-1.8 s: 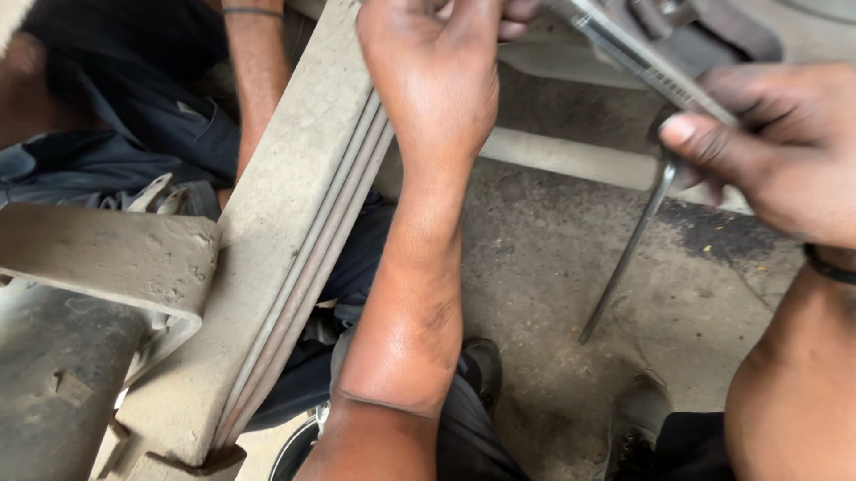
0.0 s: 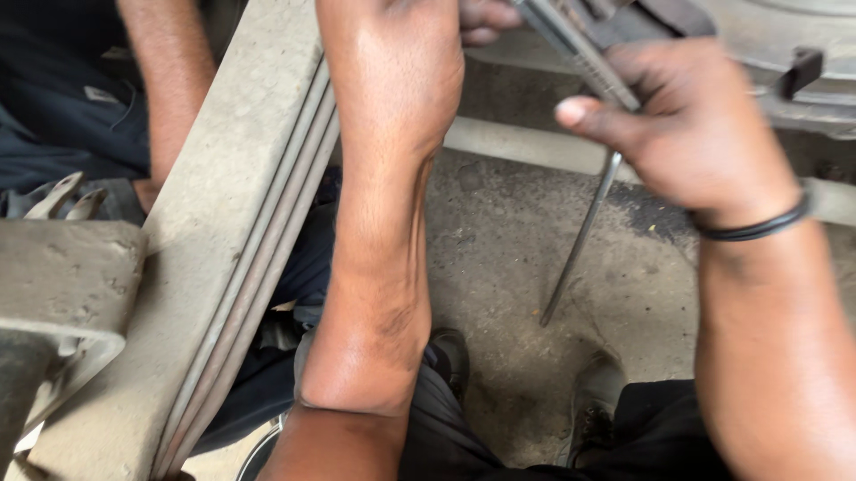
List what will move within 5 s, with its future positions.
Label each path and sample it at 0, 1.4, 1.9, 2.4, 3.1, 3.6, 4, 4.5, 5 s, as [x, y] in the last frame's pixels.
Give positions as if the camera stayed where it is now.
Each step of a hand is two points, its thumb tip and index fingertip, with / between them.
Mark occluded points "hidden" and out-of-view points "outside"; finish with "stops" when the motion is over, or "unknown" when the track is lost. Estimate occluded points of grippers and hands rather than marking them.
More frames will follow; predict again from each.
silver offset ring spanner: [582, 53] [517, 66] [593, 68] [633, 53] [468, 67] [562, 53] [565, 53] [570, 53] [481, 64]
right hand: [559, 121]/[590, 128] [484, 112]/[511, 121] [564, 151]/[588, 159] [612, 118]/[644, 119] [431, 152]/[442, 161] [554, 121]/[589, 140] [402, 92]/[412, 99] [577, 152]/[603, 126] [453, 98]/[463, 113]

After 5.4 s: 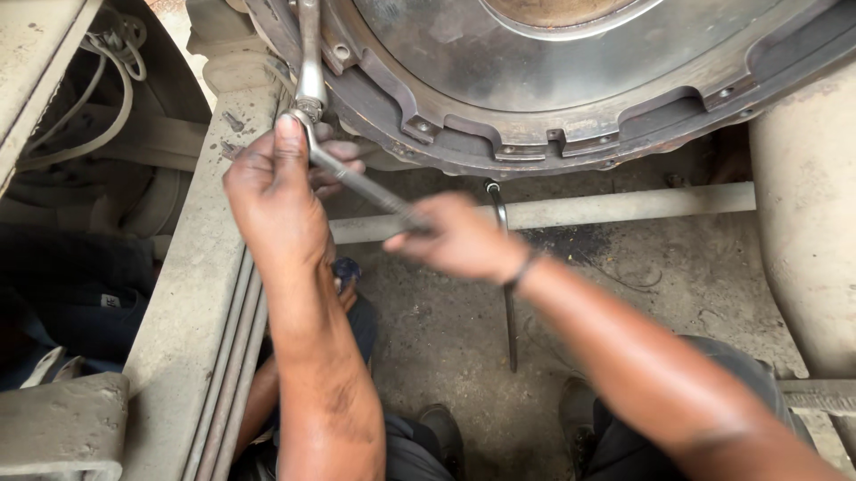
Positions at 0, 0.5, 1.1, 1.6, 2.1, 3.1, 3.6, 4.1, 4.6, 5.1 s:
silver offset ring spanner: [368, 188] [398, 149] [325, 211] [399, 116] [397, 104] [359, 208] [411, 93] [405, 112] [400, 192] [340, 133]
left hand: [290, 123]/[323, 137] [290, 128]/[323, 138] [302, 138]/[312, 138] [293, 123]/[318, 130] [294, 117]/[320, 126] [309, 136]/[316, 133] [301, 127]/[324, 138] [294, 130]/[330, 135] [304, 125]/[312, 127] [334, 131]/[322, 127]
right hand: [387, 248]/[408, 247] [434, 189]/[451, 171] [307, 249]/[316, 252] [464, 127]/[496, 128] [478, 125]/[499, 114] [385, 257]/[402, 255] [487, 72]/[496, 47] [463, 109]/[493, 97] [421, 232]/[449, 234] [311, 271]/[310, 270]

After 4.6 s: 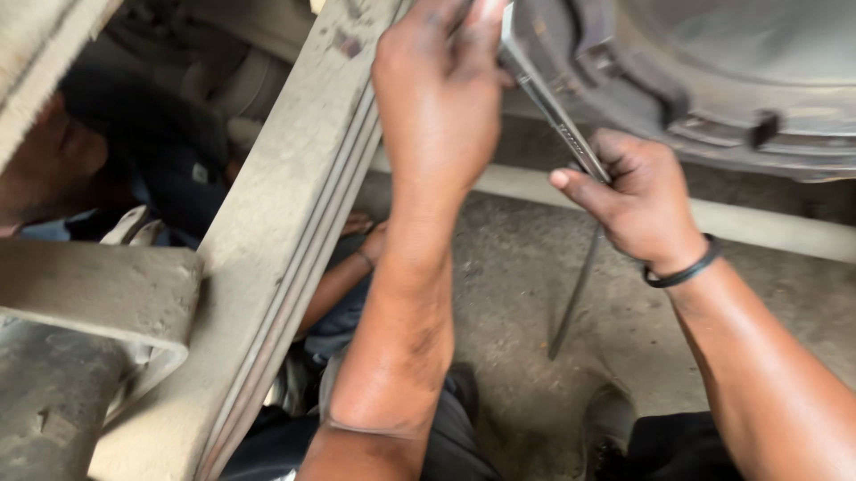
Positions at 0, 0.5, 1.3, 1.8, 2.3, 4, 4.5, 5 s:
silver offset ring spanner: [559, 120] [497, 33] [715, 94] [656, 102] [645, 91] [334, 452] [336, 447] [342, 432]
short steel socket extension bar: hidden hidden hidden hidden hidden outside outside [398, 468]
left hand: [491, 3]/[492, 9] [530, 18]/[509, 10] unknown
right hand: [552, 175]/[584, 185] [402, 190]/[401, 189] [664, 118]/[642, 156] [635, 133]/[631, 169] [605, 140]/[603, 172] unknown

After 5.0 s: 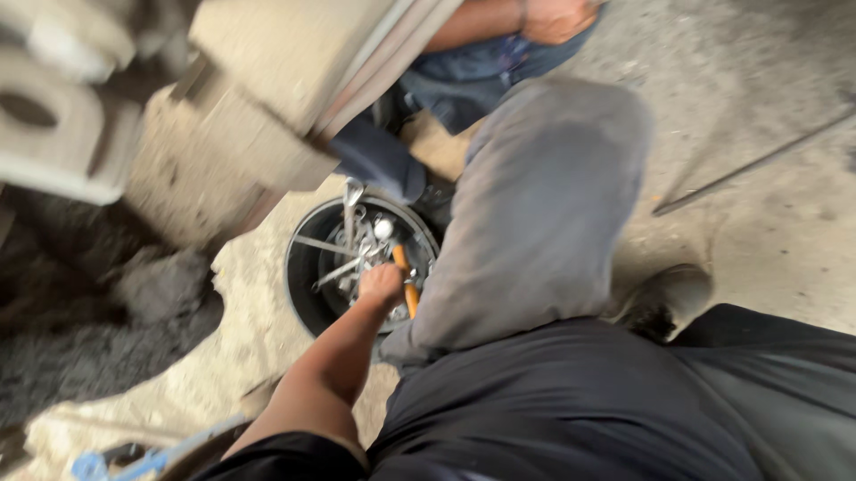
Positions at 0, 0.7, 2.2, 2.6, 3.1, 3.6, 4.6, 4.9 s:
long L-shaped socket wrench: [789, 147] outside [784, 140] outside hidden hidden outside outside
short steel socket extension bar: [399, 273] [473, 145] hidden hidden [666, 55] hidden hidden hidden
left hand: [396, 287]/[399, 281] [453, 160]/[450, 141] [626, 67]/[631, 33] [834, 135]/[821, 50] outside outside outside outside

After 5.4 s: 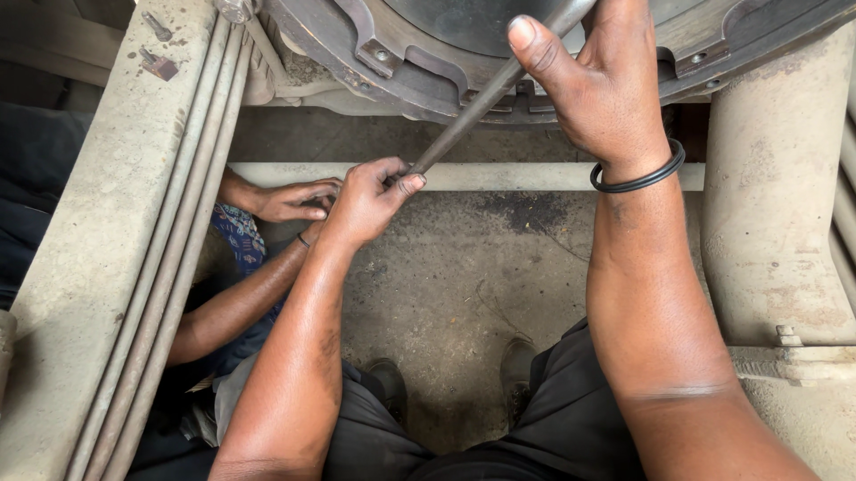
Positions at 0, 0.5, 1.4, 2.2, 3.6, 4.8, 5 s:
long L-shaped socket wrench: [488, 96] [492, 89] [473, 103] [461, 90] [452, 91] [521, 116] [515, 109]
left hand: [424, 180]/[410, 183] [426, 183]/[411, 184] [416, 177]/[401, 180] [376, 164]/[364, 166] [357, 153]/[343, 154] [498, 188]/[485, 193] [474, 195]/[456, 204]
right hand: [508, 46]/outside [512, 43]/outside [513, 47]/outside [510, 55]/outside [526, 11]/outside outside outside

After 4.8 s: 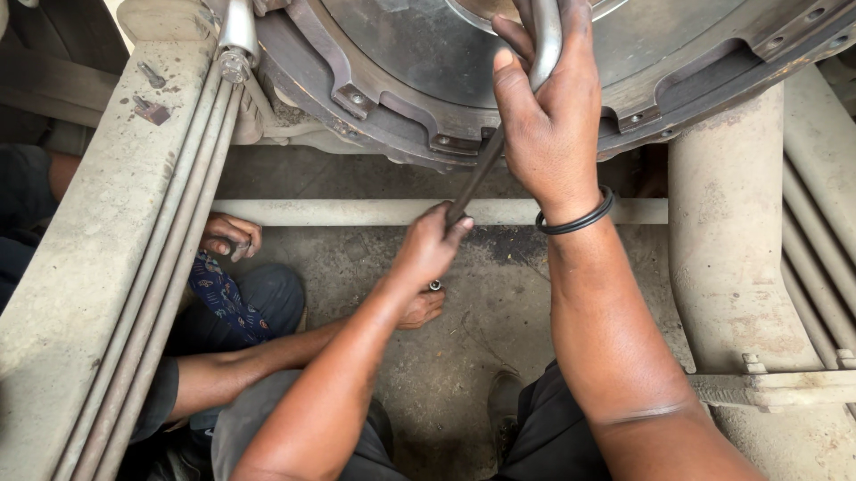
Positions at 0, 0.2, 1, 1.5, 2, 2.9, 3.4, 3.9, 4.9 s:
long L-shaped socket wrench: [488, 158] [482, 152] [475, 155] [476, 152] [476, 150] [467, 155] [474, 147] [473, 145] [473, 134]
left hand: [472, 223]/[461, 227] [451, 229]/[435, 238] [441, 218]/[436, 231] [441, 220]/[436, 234] [438, 215]/[424, 233] [440, 224]/[427, 229] [437, 222]/[422, 231] [436, 220]/[423, 226] [415, 210]/[407, 211]
right hand: [507, 61]/outside [494, 56]/outside [482, 75]/[498, 60] [486, 82]/[494, 69] [480, 79]/[506, 43] [471, 99]/[525, 15] [500, 86]/outside [496, 87]/outside [490, 79]/outside

